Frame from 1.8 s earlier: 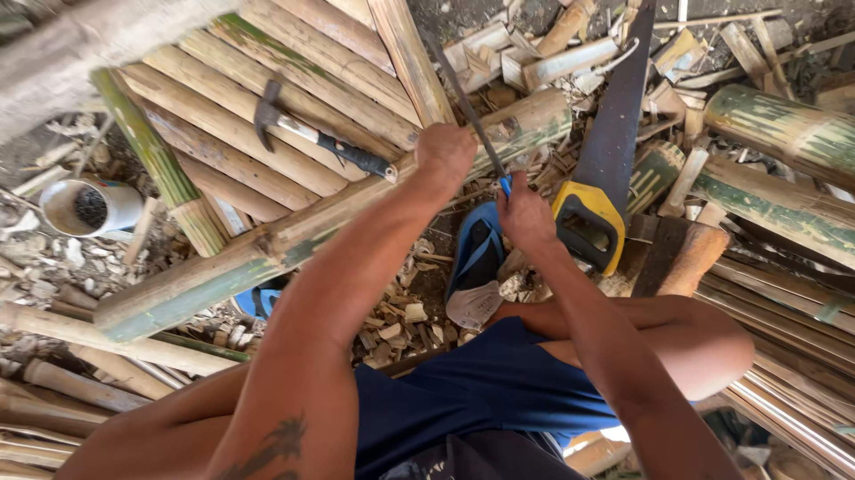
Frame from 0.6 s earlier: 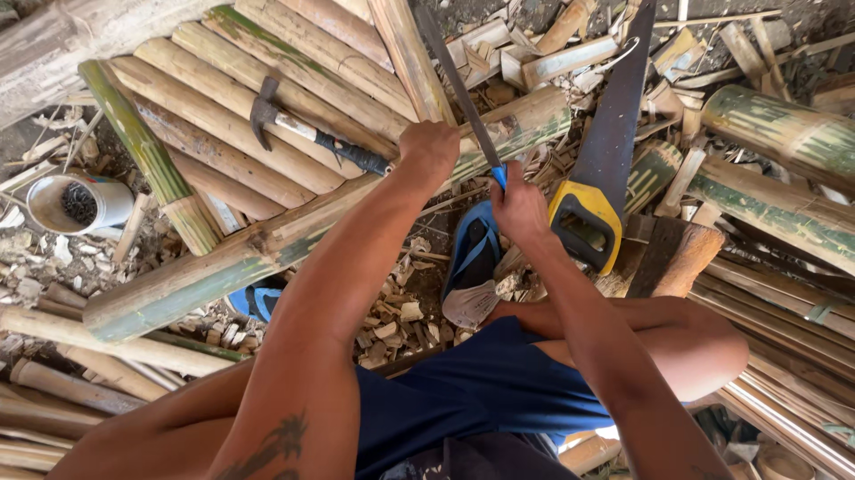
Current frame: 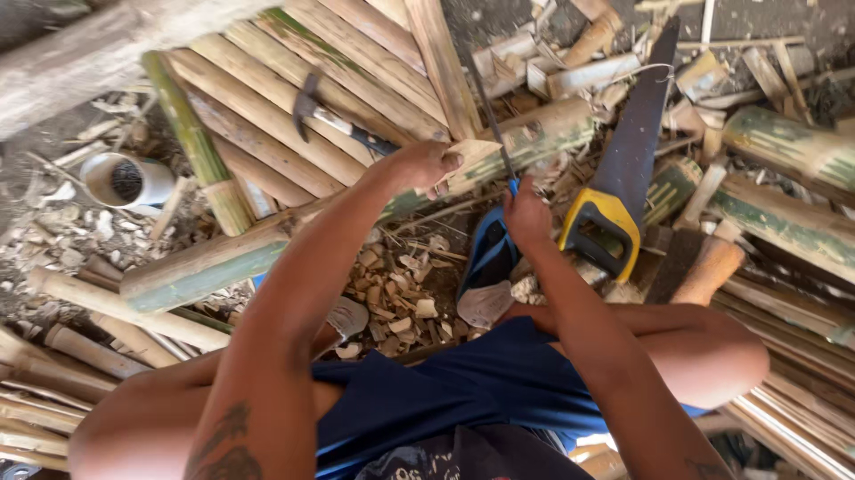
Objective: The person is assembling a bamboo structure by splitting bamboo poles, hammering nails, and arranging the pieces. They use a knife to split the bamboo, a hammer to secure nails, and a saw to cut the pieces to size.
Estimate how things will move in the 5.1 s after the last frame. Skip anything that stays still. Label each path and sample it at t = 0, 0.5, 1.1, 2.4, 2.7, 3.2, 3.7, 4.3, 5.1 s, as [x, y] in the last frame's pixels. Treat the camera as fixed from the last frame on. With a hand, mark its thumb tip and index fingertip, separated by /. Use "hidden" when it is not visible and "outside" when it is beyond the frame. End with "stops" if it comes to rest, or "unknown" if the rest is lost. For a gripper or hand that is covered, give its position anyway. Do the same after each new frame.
blue-handled knife: [496, 131] [341, 162] [292, 180] [363, 198] [364, 199] [362, 200] [417, 129] [535, 137] [520, 136]
short bamboo piece: [465, 157] [292, 217] [250, 230] [260, 231] [264, 232] [263, 232] [270, 215] [514, 156] [514, 166]
left hand: [460, 160]/[452, 164] [286, 219]/[288, 220] [221, 220]/[230, 199] [230, 219]/[250, 201] [230, 223]/[253, 203] [226, 221]/[251, 204] [253, 229]/[252, 195] [506, 187]/[495, 183] [503, 197]/[492, 174]
right hand: [507, 193]/[526, 184] [339, 234]/[342, 226] [287, 245]/[293, 239] [353, 202]/[367, 194] [358, 204]/[370, 195] [359, 203]/[371, 197] [439, 191]/[445, 163] [533, 203]/[546, 188] [527, 196]/[539, 187]

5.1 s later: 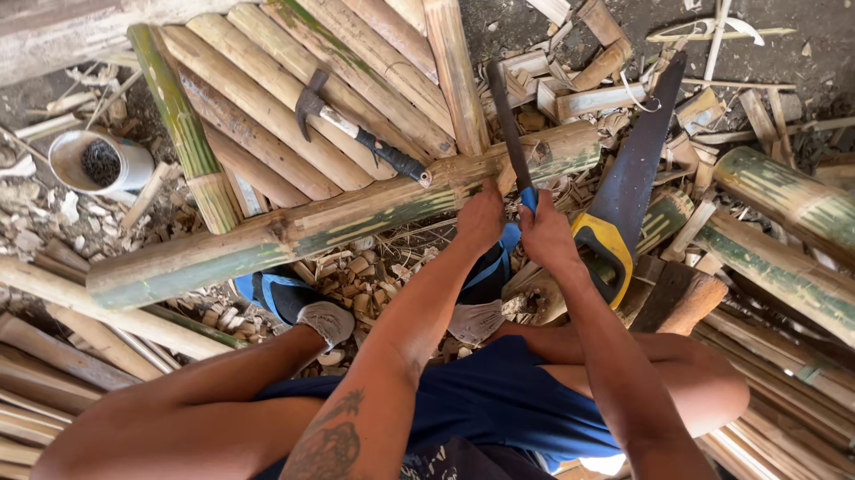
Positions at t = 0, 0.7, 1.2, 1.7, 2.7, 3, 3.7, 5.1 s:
blue-handled knife: [514, 147] [507, 148] [512, 152] [469, 137] stops
claw hammer: [357, 132] [357, 132] [357, 132] [357, 132] [357, 132] [357, 132] [357, 132] [300, 232]
short bamboo piece: [506, 177] [518, 171] [506, 190] [320, 209] [248, 222] [244, 220] [243, 221] [247, 231]
left hand: [494, 209]/[483, 185] [494, 206]/[491, 193] [494, 210]/[489, 195] [289, 223]/[310, 197] [225, 233]/[222, 199] [221, 229]/[218, 200] [104, 203]/[101, 203] [239, 248]/[236, 235]
right hand: [521, 211]/[533, 201] [516, 220]/[532, 203] [514, 210]/[531, 196] [374, 212]/[366, 194] [241, 236]/[243, 226] [241, 234]/[243, 225] [234, 237]/[236, 220] [293, 278]/[260, 240]

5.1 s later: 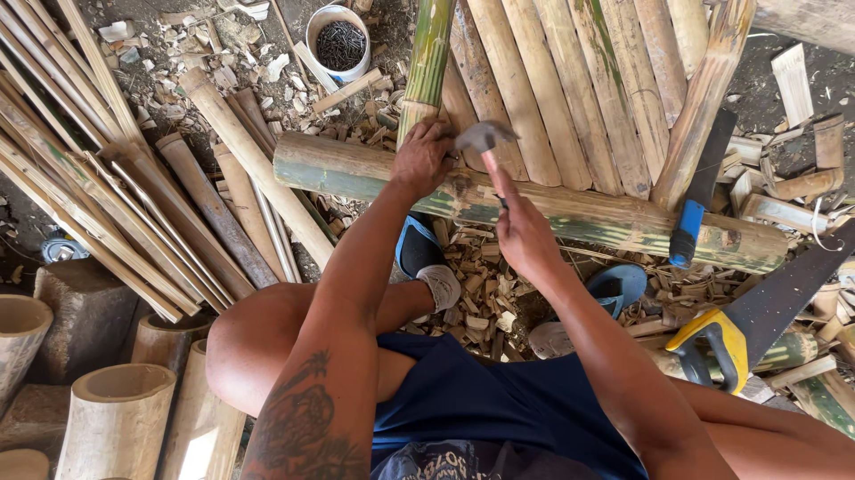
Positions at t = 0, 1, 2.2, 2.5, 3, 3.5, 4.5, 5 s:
claw hammer: [498, 177] [517, 170] [506, 171] [503, 185] [461, 138] [471, 127] [480, 136] [481, 142]
left hand: [453, 161]/[455, 148] [444, 156]/[460, 136] [440, 152]/[454, 122] [440, 151]/[454, 124] [390, 65]/[393, 45] [355, 48]/[353, 49] [410, 82]/[410, 84] [439, 114]/[437, 106]
right hand: [504, 214]/[506, 166] [521, 207]/[528, 161] [503, 207]/[512, 170] [500, 213]/[507, 177] [462, 160]/[473, 123] [463, 153]/[477, 122] [469, 162]/[484, 136] [480, 182]/[497, 140]

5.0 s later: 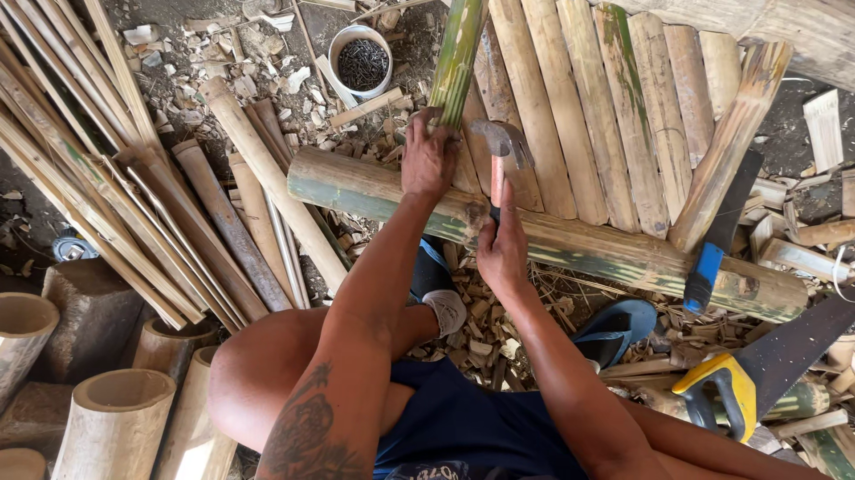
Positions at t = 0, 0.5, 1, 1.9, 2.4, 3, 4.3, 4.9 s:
claw hammer: [497, 181] [499, 178] [484, 184] [535, 126] [536, 107] stops
pale bamboo slat: [274, 181] [274, 181] [274, 181] [274, 181] [274, 181] [232, 170] [577, 197] [573, 194]
left hand: [456, 147]/[454, 139] [459, 155]/[451, 123] [467, 173]/[435, 101] [462, 171]/[433, 103] [265, 122]/[259, 119] [256, 223]/[215, 228] [545, 200]/[564, 173] [556, 213]/[568, 202]
right hand: [493, 220]/[513, 181] [493, 219]/[509, 177] [485, 223]/[501, 176] [540, 157]/[540, 121] [363, 210]/[347, 188] [425, 241]/[416, 221] [686, 241]/[706, 213] [687, 238]/[708, 209]

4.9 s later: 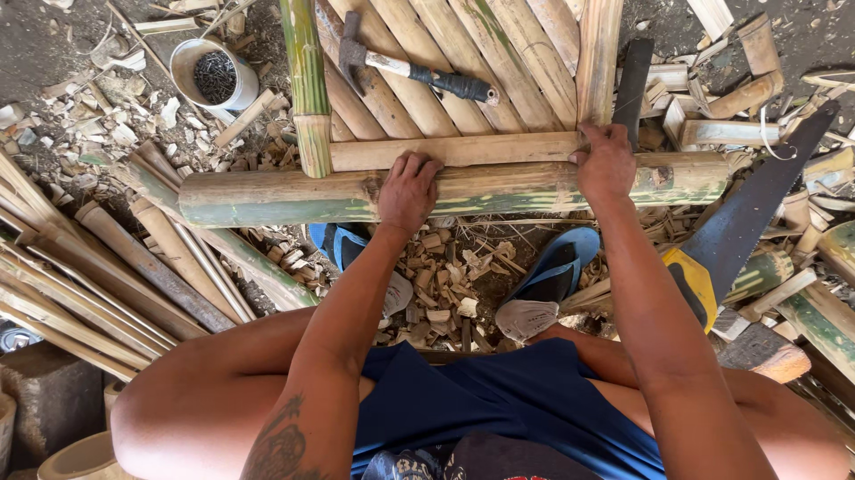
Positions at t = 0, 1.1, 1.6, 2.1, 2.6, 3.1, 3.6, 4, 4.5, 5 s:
pale bamboo slat: [454, 151] [450, 150] [445, 151] [385, 28] [248, 124] [246, 151] [237, 159] [243, 163] [273, 132] [273, 132]
tan bamboo slat: hidden hidden hidden hidden hidden hidden hidden [11, 376] [79, 146] [468, 155]
left hand: [433, 179]/[439, 164] [447, 153]/[475, 130] [476, 160]/[476, 128] [329, 96]/[312, 50] [246, 256]/[194, 222] [143, 362]/[90, 369] [106, 408]/[102, 409] [80, 410]/[78, 399] [112, 231]/[24, 181] [416, 181]/[424, 145]
right hand: [574, 160]/[582, 126] [574, 155]/[587, 123] [553, 154]/[558, 122] [440, 187]/[437, 164] [246, 240]/[221, 206] [186, 300]/[167, 288] [186, 313]/[176, 300] [187, 320]/[175, 310] [376, 194]/[370, 179] [599, 180]/[621, 150]

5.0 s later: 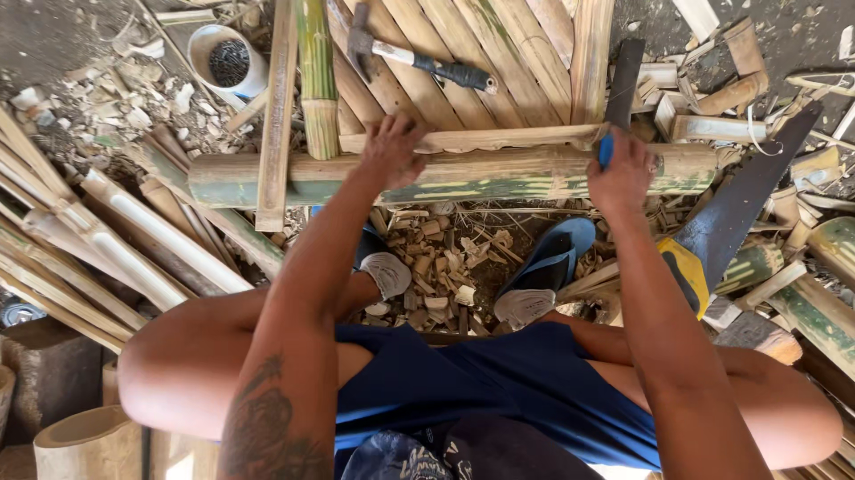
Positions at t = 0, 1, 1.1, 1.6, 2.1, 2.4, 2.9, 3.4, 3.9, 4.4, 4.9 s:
blue-handled knife: [616, 117] [654, 115] [659, 120] [546, 109] [586, 218] [650, 190] [613, 182] [612, 165] [606, 168] [606, 171] [609, 175]
tan bamboo slat: [470, 139] [475, 144] [475, 144] [514, 121] [578, 203] [565, 274] [571, 286] [569, 289] [557, 282] [539, 277] [533, 270]
left hand: [421, 162]/[428, 129] [496, 215]/[519, 189] [480, 189]/[507, 162] [493, 119]/[510, 115] [599, 169]/[589, 164] [607, 230]/[594, 240] [635, 220]/[619, 223] [637, 214]/[625, 218] [636, 217]/[624, 219] [626, 224]/[605, 206] [619, 227]/[606, 208]
right hand: [595, 165]/[615, 135] [618, 164]/[657, 137] [620, 167]/[664, 140] [584, 159]/[617, 119] [614, 222]/[644, 202] [652, 229]/[674, 228] [627, 232]/[653, 221] [628, 219]/[645, 219] [627, 220]/[646, 221] [633, 217]/[659, 217] [635, 221]/[653, 222]

